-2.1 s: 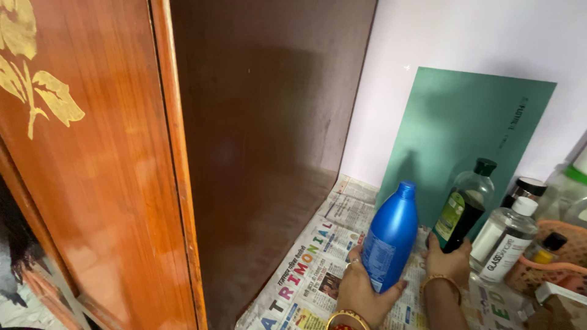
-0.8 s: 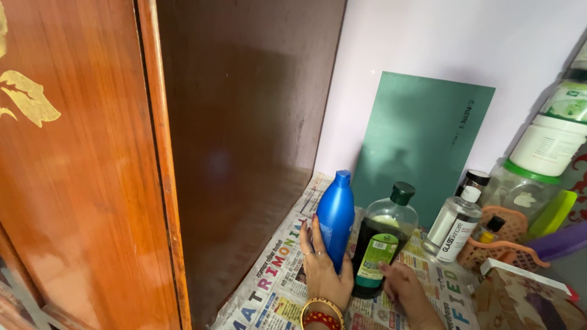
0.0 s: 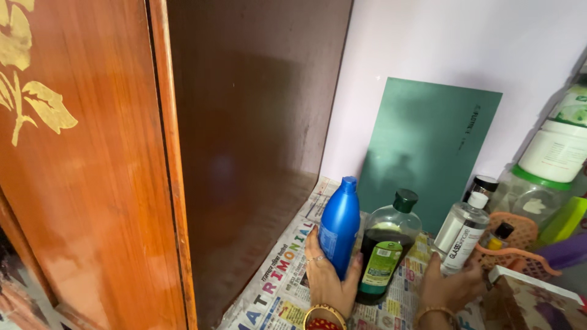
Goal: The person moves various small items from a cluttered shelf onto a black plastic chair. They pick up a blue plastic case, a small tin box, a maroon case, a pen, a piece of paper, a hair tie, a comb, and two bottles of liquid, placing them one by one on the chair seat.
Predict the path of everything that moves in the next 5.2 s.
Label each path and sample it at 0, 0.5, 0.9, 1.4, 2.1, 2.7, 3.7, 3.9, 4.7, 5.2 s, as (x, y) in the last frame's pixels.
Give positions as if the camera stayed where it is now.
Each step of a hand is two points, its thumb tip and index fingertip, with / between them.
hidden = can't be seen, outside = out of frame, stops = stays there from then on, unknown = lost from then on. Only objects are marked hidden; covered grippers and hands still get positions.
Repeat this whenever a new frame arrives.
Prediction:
blue plastic bottle: (339, 227) (337, 223) (336, 225) (336, 227) (334, 229) (337, 238) (282, 268) (240, 286) outside outside
dark oil bottle with green cap: (387, 249) (387, 249) (387, 249) (387, 249) (387, 249) (379, 254) (332, 283) (305, 295) outside outside
clear bottle with white cap: (461, 233) (457, 227) (437, 236) (416, 243) (413, 244) (413, 244) (413, 244) (413, 244) (413, 244) hidden
left hand: (358, 256)/(311, 227) (370, 265)/(321, 221) (353, 255)/(309, 225) (345, 257)/(310, 237) (343, 265)/(308, 240) (346, 279)/(312, 252) outside/(252, 275) outside/(216, 293) outside outside
right hand: (435, 254)/(472, 259) (429, 239)/(478, 242) (414, 250)/(452, 240) (399, 264)/(423, 250) (370, 268)/(384, 257) (357, 278)/(371, 257) (315, 324)/(327, 279) outside/(298, 291) outside/(115, 329) outside

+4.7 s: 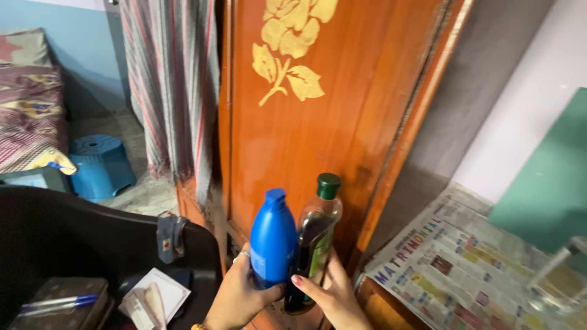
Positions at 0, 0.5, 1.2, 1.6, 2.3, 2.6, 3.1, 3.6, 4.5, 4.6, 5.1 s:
blue plastic bottle: (273, 241) (181, 265) (143, 317) (150, 324) (149, 329) outside (143, 328) (143, 328) (143, 326) (141, 325) (138, 316)
dark oil bottle with green cap: (314, 244) (221, 255) (167, 282) (171, 288) (164, 293) (163, 290) (165, 295) (154, 294) (152, 298) (151, 299) (147, 294)
left hand: (283, 289)/(269, 245) (201, 296)/(178, 255) (159, 329)/(136, 306) (169, 323)/(140, 311) (171, 321)/(135, 315) outside/(125, 324) outside/(132, 321) outside/(129, 324) outside/(126, 328) outside/(124, 327) outside/(96, 324)
right hand: (297, 277)/(311, 236) (206, 287)/(223, 248) (168, 310)/(182, 275) (168, 316)/(184, 287) (173, 313)/(180, 289) (174, 312)/(182, 288) (183, 325)/(183, 299) (175, 322)/(176, 299) (174, 328)/(178, 298) outside/(180, 299) (179, 325)/(200, 286)

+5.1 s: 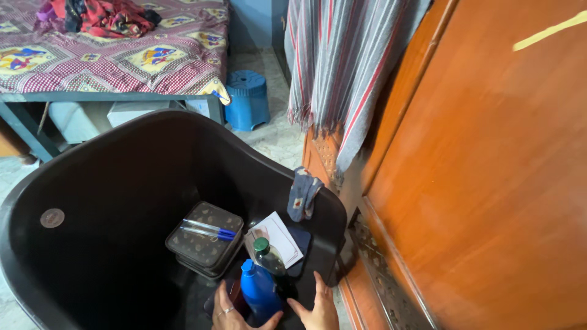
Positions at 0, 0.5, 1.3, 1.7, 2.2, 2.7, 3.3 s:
left hand: (276, 312)/(220, 278) (246, 300)/(203, 295) outside outside outside outside outside
right hand: (290, 303)/(318, 268) (339, 283)/(352, 262) outside outside outside outside unknown

